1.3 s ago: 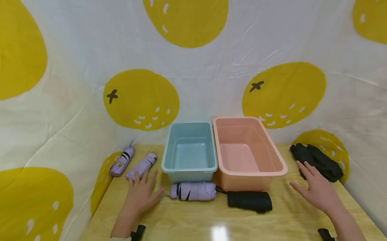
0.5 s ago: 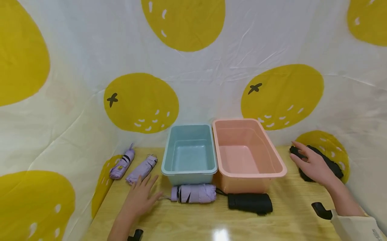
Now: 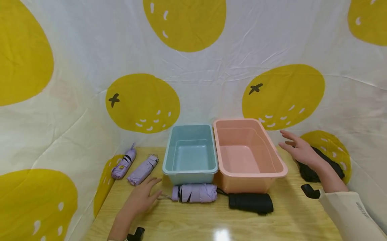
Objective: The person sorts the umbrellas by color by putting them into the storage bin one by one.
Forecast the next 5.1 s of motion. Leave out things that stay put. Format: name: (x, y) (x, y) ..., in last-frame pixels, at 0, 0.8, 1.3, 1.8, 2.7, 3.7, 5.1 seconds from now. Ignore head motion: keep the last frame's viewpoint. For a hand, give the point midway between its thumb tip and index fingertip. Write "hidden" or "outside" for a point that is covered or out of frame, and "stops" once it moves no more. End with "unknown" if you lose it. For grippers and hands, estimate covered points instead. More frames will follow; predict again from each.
left hand: (160, 187) (161, 188) (159, 188) (154, 183) (146, 170) (149, 168) (147, 162)
right hand: (282, 138) (269, 136) stops

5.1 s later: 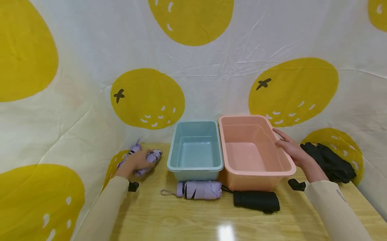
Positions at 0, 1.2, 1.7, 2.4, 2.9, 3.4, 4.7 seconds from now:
folded purple umbrella: (149, 162) (175, 128) (195, 129) (203, 136) (203, 142) (200, 148) (200, 152)
left hand: (152, 158) (181, 125) (199, 125) (207, 133) (207, 140) (204, 143) (199, 126)

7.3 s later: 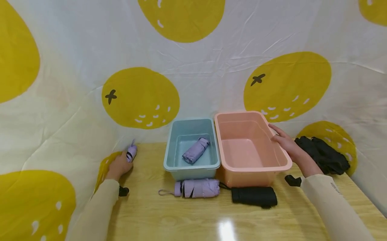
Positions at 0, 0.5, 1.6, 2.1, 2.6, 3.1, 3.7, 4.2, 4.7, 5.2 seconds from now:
folded purple umbrella with yellow tag: (128, 157) (130, 157) (140, 134) (159, 122) (182, 124) (188, 132) (190, 137) (191, 142) stops
left hand: (125, 159) (127, 158) (140, 133) (161, 118) (185, 122) (192, 131) (193, 137) (193, 142) (191, 144) (190, 144)

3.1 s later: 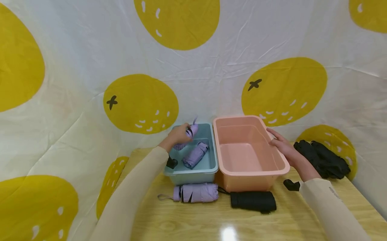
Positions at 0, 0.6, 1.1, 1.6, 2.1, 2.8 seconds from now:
folded purple umbrella with yellow tag: (186, 136) (189, 141) (190, 146) (189, 147) (190, 147) (185, 150)
left hand: (190, 134) (192, 141) (192, 147) (190, 148) (189, 148) (199, 136)

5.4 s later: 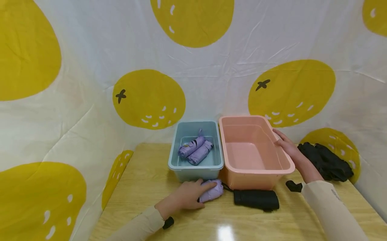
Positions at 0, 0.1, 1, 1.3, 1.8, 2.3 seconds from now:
folded purple umbrella with wrist loop: (204, 192) (204, 192) (204, 194) (201, 181) (197, 146) (202, 136)
left hand: (211, 197) (211, 197) (209, 199) (207, 182) (204, 143) (208, 131)

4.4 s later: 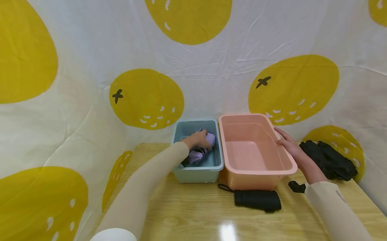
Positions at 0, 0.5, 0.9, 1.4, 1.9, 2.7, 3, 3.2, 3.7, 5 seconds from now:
left hand: (208, 141) (208, 145) (208, 146) (202, 139) (192, 132) (170, 134) (171, 136) (173, 138) stops
right hand: (277, 133) (277, 134) (277, 134) (277, 134) (278, 134) (278, 134) (278, 134) (277, 134) (278, 134) (268, 168)

